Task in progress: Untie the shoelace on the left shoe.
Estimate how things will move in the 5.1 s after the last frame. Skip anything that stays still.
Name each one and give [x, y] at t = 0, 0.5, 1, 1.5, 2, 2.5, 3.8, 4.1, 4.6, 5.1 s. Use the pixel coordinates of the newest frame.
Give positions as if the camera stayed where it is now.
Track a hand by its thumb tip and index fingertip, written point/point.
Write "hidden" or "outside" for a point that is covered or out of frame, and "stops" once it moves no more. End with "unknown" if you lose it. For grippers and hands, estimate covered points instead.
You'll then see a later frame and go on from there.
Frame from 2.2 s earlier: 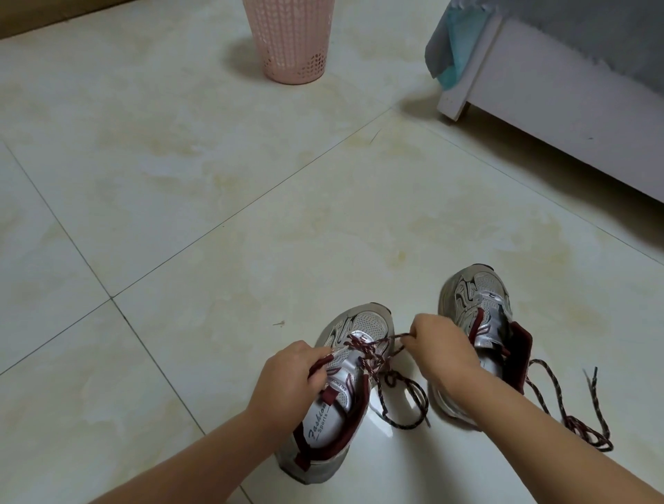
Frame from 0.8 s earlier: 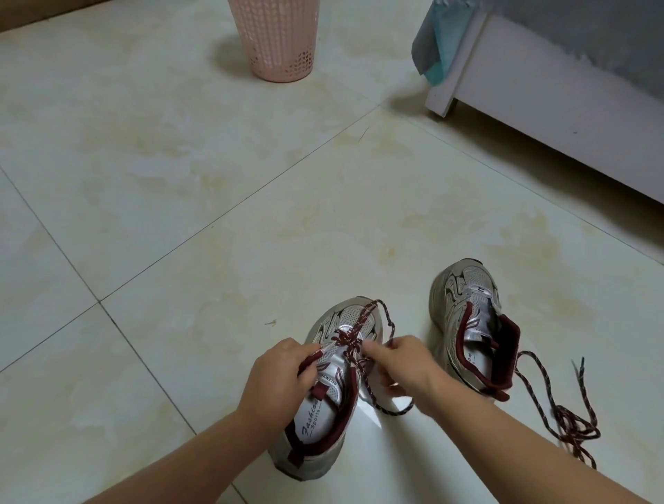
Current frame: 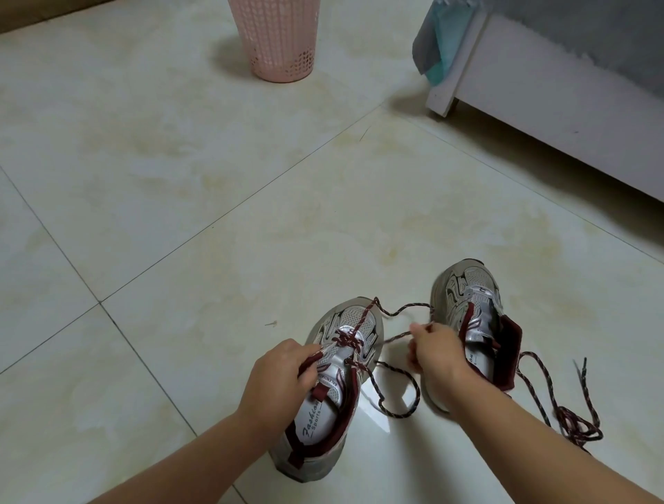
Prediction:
dark red speckled shoelace: [382, 348] [388, 327] [398, 323] [402, 319] [395, 338] [373, 352] [366, 375] [362, 353] [359, 365] [358, 346]
right hand: [411, 327]/[411, 339] [344, 334]/[344, 330] [357, 340]/[341, 332] [346, 333]/[338, 327] [336, 328]/[320, 312] [394, 306]/[379, 291] [339, 324]/[326, 320] [367, 314]/[356, 315] [340, 326]/[323, 312] [372, 319]/[351, 319]

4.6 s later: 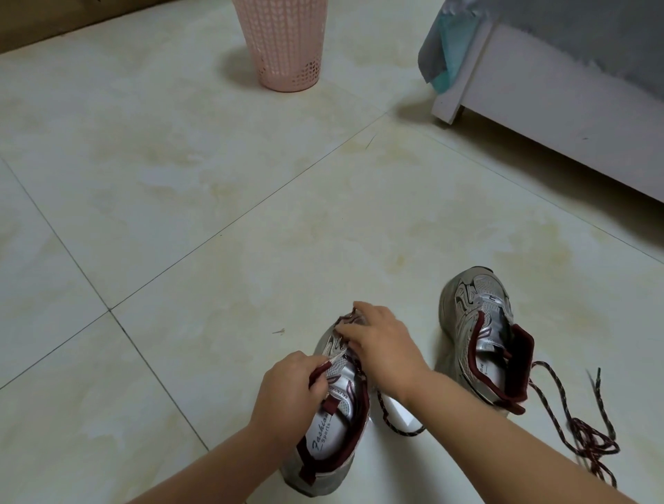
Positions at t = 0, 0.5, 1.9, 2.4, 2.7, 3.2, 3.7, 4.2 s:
dark red speckled shoelace: [368, 374] [367, 355] [378, 346] [380, 340] [376, 348] [377, 350] [383, 344] [389, 340]
right hand: [349, 335]/[331, 321] [380, 328]/[360, 328] [369, 352]/[382, 366] [366, 358]/[370, 371] [379, 342]/[377, 339] [380, 339]/[391, 350] [387, 341]/[399, 358] [378, 347]/[389, 368]

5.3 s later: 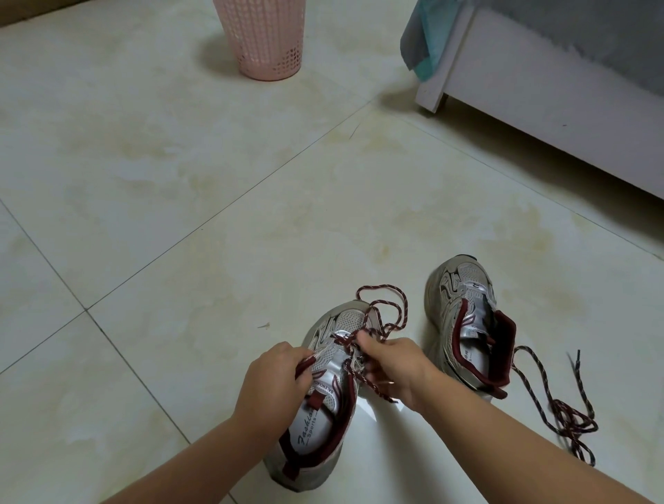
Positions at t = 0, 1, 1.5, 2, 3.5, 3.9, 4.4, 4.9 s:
right hand: [354, 339]/[370, 355] [352, 356]/[371, 362] [359, 350]/[368, 353] [391, 325]/[412, 327] [371, 321]/[382, 336] [396, 315]/[402, 332] [401, 319]/[405, 337] [403, 314]/[403, 330]

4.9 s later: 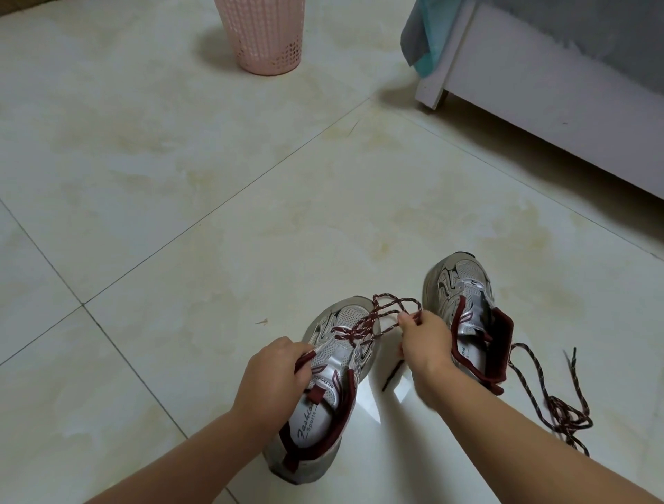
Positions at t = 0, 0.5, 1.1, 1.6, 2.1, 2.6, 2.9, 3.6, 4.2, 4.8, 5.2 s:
dark red speckled shoelace: [380, 319] [380, 319] [377, 318] [381, 317] [382, 317] [389, 311] [386, 305] [381, 329] [382, 313] [346, 314] [394, 323]
right hand: [400, 311]/[401, 326] [401, 316]/[404, 333] [395, 314]/[398, 323] [378, 325]/[388, 335] [387, 324]/[391, 330] [398, 296]/[406, 302] [340, 333]/[342, 331] [400, 281]/[391, 274] [394, 266]/[386, 273] [341, 329]/[337, 329] [418, 294]/[403, 290]

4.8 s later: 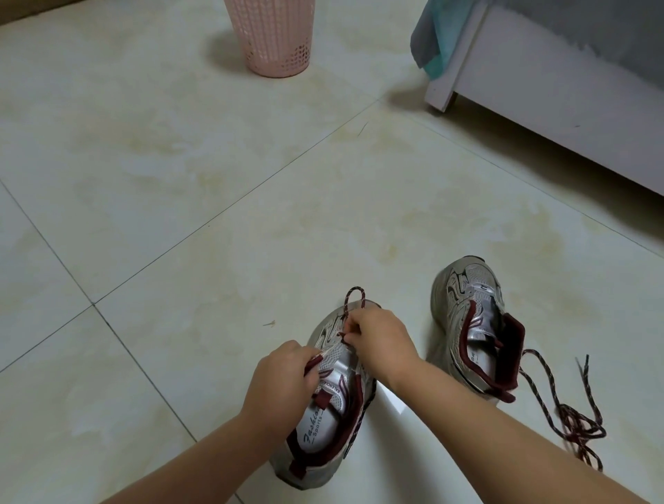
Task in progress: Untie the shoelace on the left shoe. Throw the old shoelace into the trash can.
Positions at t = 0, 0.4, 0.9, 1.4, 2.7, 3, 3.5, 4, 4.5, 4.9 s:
dark red speckled shoelace: [355, 317] [402, 327] [355, 311] [395, 323] [416, 368] [440, 359] [436, 347] [529, 284] [487, 218] [371, 39]
dark red speckled shoelace: [576, 420] [576, 420] [576, 420] [576, 420] [576, 420] [576, 420] [571, 416] outside [616, 196] [417, 90]
left hand: [316, 354]/[323, 343] [314, 357]/[322, 347] [319, 357]/[326, 347] [307, 357]/[312, 351] [439, 324]/[449, 340] [466, 328]/[465, 345] [454, 318]/[454, 339] [566, 236]/[581, 265] [570, 163]/[582, 204] [387, 6]/[413, 5]
right hand: [350, 333]/[345, 332] [428, 298]/[412, 294] [336, 327]/[334, 330] [395, 287]/[391, 300] [444, 350]/[424, 311] [590, 374]/[569, 357] [574, 424]/[561, 412] outside [548, 127]/[548, 75] [400, 192]/[419, 197]

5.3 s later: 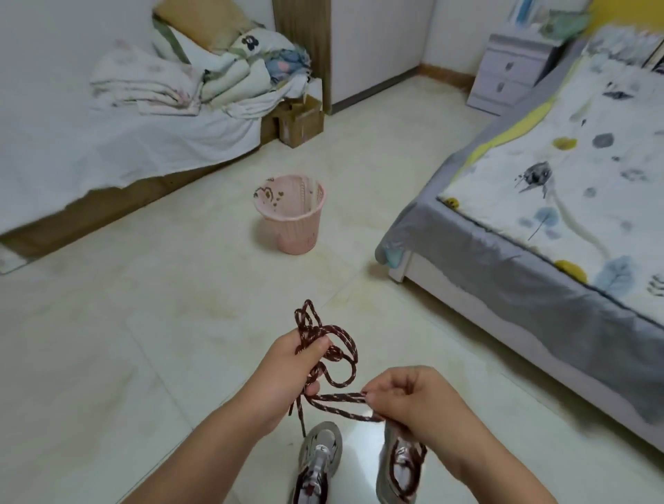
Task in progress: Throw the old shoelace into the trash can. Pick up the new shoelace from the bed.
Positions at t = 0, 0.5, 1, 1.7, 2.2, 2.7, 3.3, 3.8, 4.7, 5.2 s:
dark red speckled shoelace: [316, 353] [342, 325] [242, 264] [145, 239] [197, 181] [238, 147] [307, 192] [282, 219] [282, 219] hidden
dark red speckled shoelace: [337, 374] [375, 312] [192, 250] [74, 196] [170, 157] [226, 130] [305, 185] [283, 220] [283, 220] hidden
left hand: [328, 337]/[337, 347] [415, 218]/[434, 227] outside outside outside outside [201, 31]/[206, 34] [220, 72]/[222, 70] [272, 47]/[272, 43] [386, 77]/[385, 74]
right hand: [361, 402]/[362, 406] [417, 159]/[452, 100] unknown

